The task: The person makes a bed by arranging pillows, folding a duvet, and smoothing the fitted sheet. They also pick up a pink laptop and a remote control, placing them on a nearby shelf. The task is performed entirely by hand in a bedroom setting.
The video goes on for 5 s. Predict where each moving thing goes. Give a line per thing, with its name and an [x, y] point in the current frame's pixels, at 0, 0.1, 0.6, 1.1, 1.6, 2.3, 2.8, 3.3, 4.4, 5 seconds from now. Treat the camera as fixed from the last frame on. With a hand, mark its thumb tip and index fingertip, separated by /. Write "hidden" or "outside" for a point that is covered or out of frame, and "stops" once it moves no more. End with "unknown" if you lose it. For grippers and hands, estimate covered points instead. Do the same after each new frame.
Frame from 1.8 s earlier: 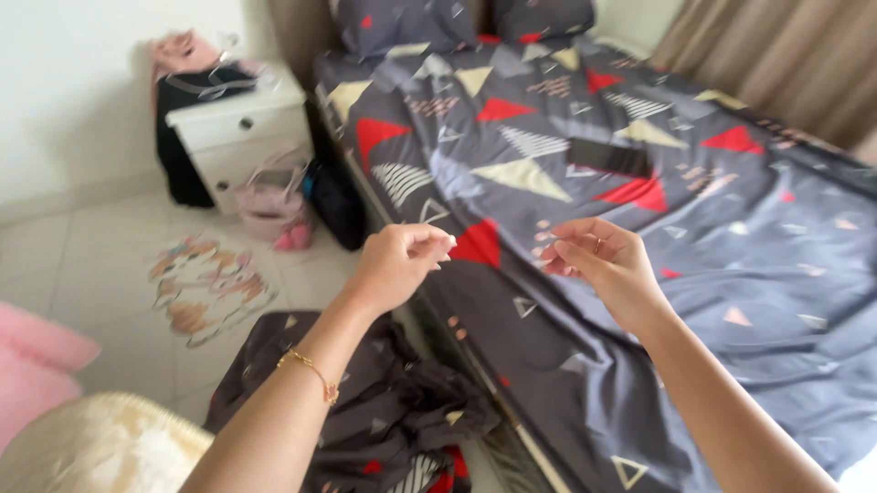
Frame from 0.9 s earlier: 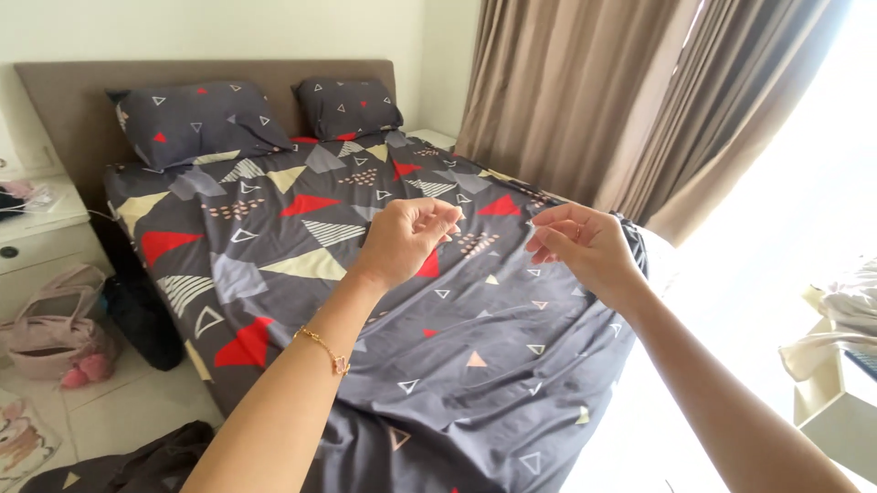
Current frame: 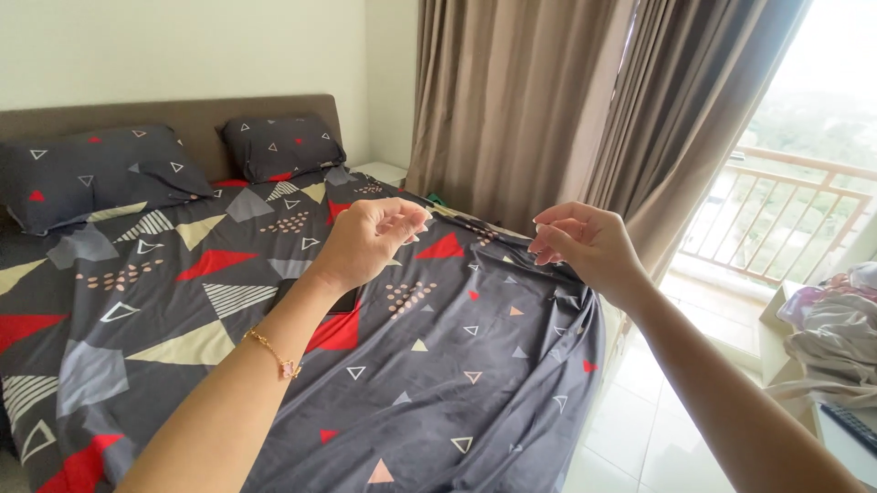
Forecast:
pink tablet: [318, 297] [318, 297] [318, 297] [318, 297] [318, 297] [318, 297] [318, 297] [319, 310] [275, 335] [271, 320]
left hand: [425, 220]/[431, 218] [438, 211]/[444, 210] [444, 207]/[445, 208] [414, 216]/[410, 217] [371, 223]/[367, 222] [325, 227]/[320, 227] [305, 272]/[295, 272] [306, 295]/[297, 290] [227, 331]/[211, 335] [218, 317]/[200, 312]
right hand: [541, 233]/[533, 223] [549, 227]/[542, 218] [527, 208]/[519, 205] [458, 220]/[450, 217] [408, 230]/[402, 226] [360, 232]/[358, 228] [322, 272]/[330, 264] [309, 304]/[327, 286] [262, 345]/[260, 343] [257, 344]/[259, 326]

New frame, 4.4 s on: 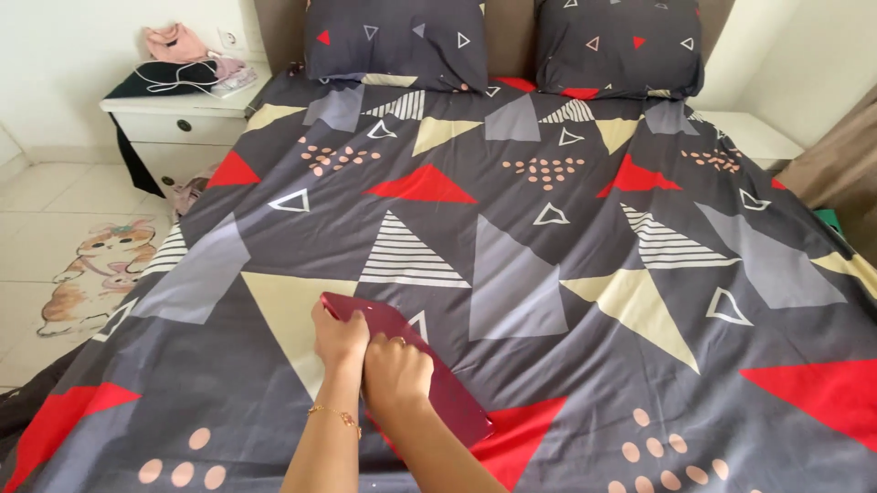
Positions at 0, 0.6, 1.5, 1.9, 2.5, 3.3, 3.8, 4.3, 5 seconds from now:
pink tablet: [408, 363] [371, 385] outside outside outside outside hidden hidden hidden
left hand: [352, 315]/[336, 304] [295, 324]/[285, 294] outside unknown
right hand: [382, 367]/[381, 361] [326, 412]/[356, 371] outside/[33, 447] outside outside outside outside unknown

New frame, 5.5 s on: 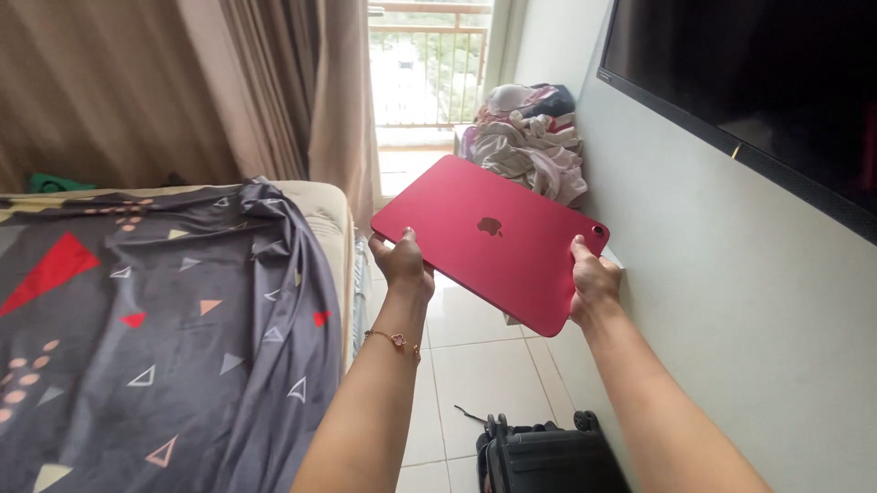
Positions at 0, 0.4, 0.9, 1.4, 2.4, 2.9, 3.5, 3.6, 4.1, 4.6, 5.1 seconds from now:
pink tablet: [489, 238] [536, 220] [555, 219] [563, 237] [562, 241] [558, 244] [562, 239] [564, 241] [570, 250] [569, 263] [571, 264]
left hand: [408, 226]/[383, 222] [450, 203]/[451, 204] [481, 199]/[489, 207] [500, 215]/[499, 218] [506, 217]/[505, 222] [501, 216]/[500, 221] [511, 205]/[511, 212] [513, 204]/[513, 211] [516, 214]/[521, 221] [510, 256]/[515, 241] [503, 258]/[505, 243]
right hand: [572, 236]/[571, 251] [621, 227]/[615, 243] [627, 228]/[623, 243] [627, 251]/[621, 266] [614, 255]/[610, 272] [613, 267]/[610, 280] [619, 261]/[614, 272] [620, 264]/[612, 273] [627, 275]/[619, 286] stops

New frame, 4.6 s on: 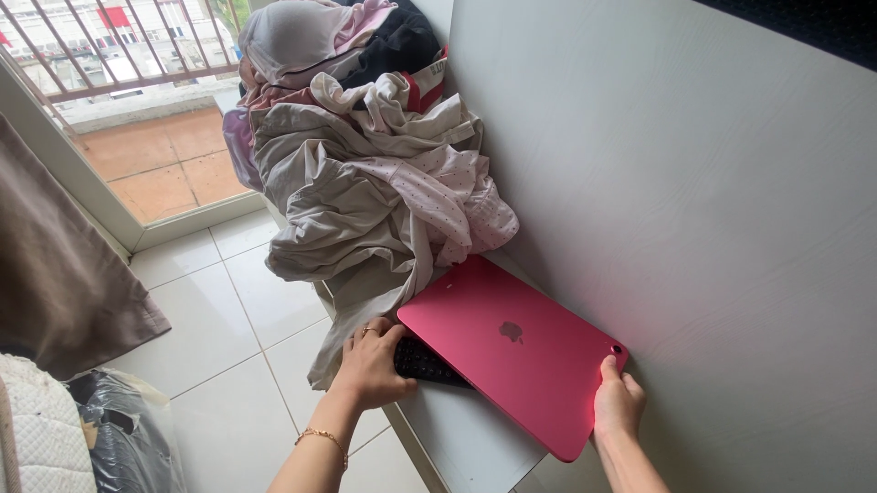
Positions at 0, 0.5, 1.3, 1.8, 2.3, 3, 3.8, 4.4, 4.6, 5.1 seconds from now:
pink tablet: [511, 348] [513, 348] [513, 347] [509, 352] [510, 356] [514, 362] [510, 369] stops
black remote control: [432, 366] [424, 372] [351, 357] [360, 314] [430, 303] [474, 326] [475, 330] stops
left hand: [412, 385]/[409, 336] [403, 404]/[395, 360] [309, 375]/[296, 370] [324, 345]/[307, 340] [401, 344]/[387, 335] [452, 368]/[431, 335] [453, 372]/[432, 337] [458, 374]/[430, 331] [450, 366]/[421, 326] [392, 361]/[373, 330]
right hand: [609, 358]/[614, 393] [611, 358]/[613, 393] [610, 354]/[613, 389] [611, 358]/[604, 389] [603, 365]/[609, 403] [597, 382]/[607, 410] [604, 391]/[609, 418] [607, 394]/[608, 410] [625, 402]/[624, 399] [562, 361]/[554, 346]

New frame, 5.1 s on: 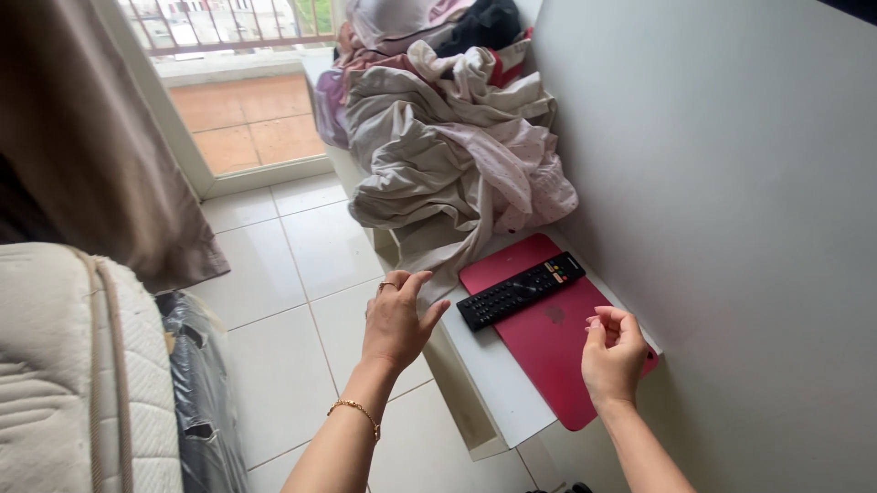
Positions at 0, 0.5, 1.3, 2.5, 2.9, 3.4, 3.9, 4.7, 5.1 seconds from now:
left hand: [445, 304]/[430, 276] [342, 296]/[341, 288] [21, 382]/[53, 379] outside outside outside outside outside outside
right hand: [602, 327]/[596, 313] [543, 296]/[539, 285] [306, 282]/[308, 276] outside outside outside outside [97, 194]/[109, 194] [111, 194]/[121, 196]

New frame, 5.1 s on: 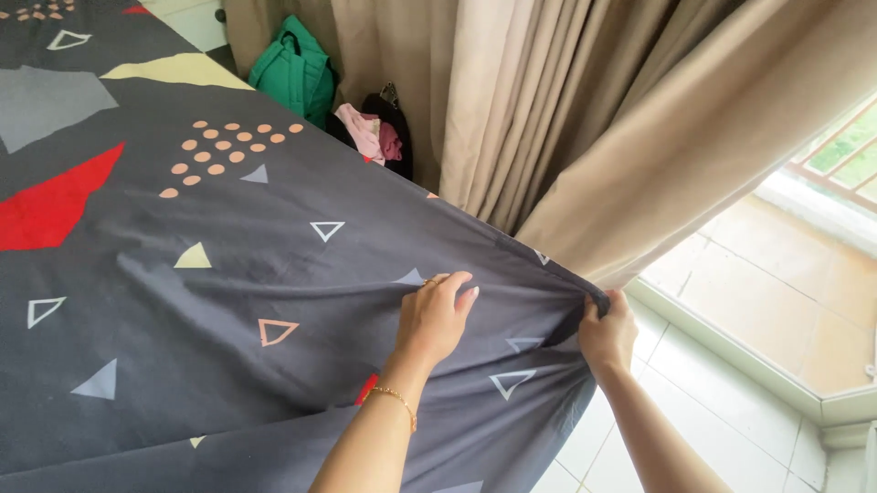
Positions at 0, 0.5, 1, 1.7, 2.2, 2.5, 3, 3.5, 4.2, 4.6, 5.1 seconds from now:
gray patterned fitted sheet: [240, 281] [291, 281] [304, 271] [321, 265] [306, 268] [305, 266] [288, 259] outside stops
left hand: [471, 290]/[467, 278] [465, 282]/[461, 274] [468, 271]/[462, 283] [488, 238]/[469, 249] [445, 234]/[441, 243] [435, 233]/[437, 246] [431, 248]/[432, 238] [385, 260]/[386, 248] [257, 156]/[253, 149] outside/[131, 9] outside
right hand: [594, 296]/[596, 299] [562, 326]/[570, 344] [562, 313]/[565, 332] [549, 359]/[550, 354] [543, 364]/[545, 373] [527, 348]/[526, 351] [482, 284]/[480, 282] [468, 257]/[462, 238] [398, 129]/[395, 122] outside outside

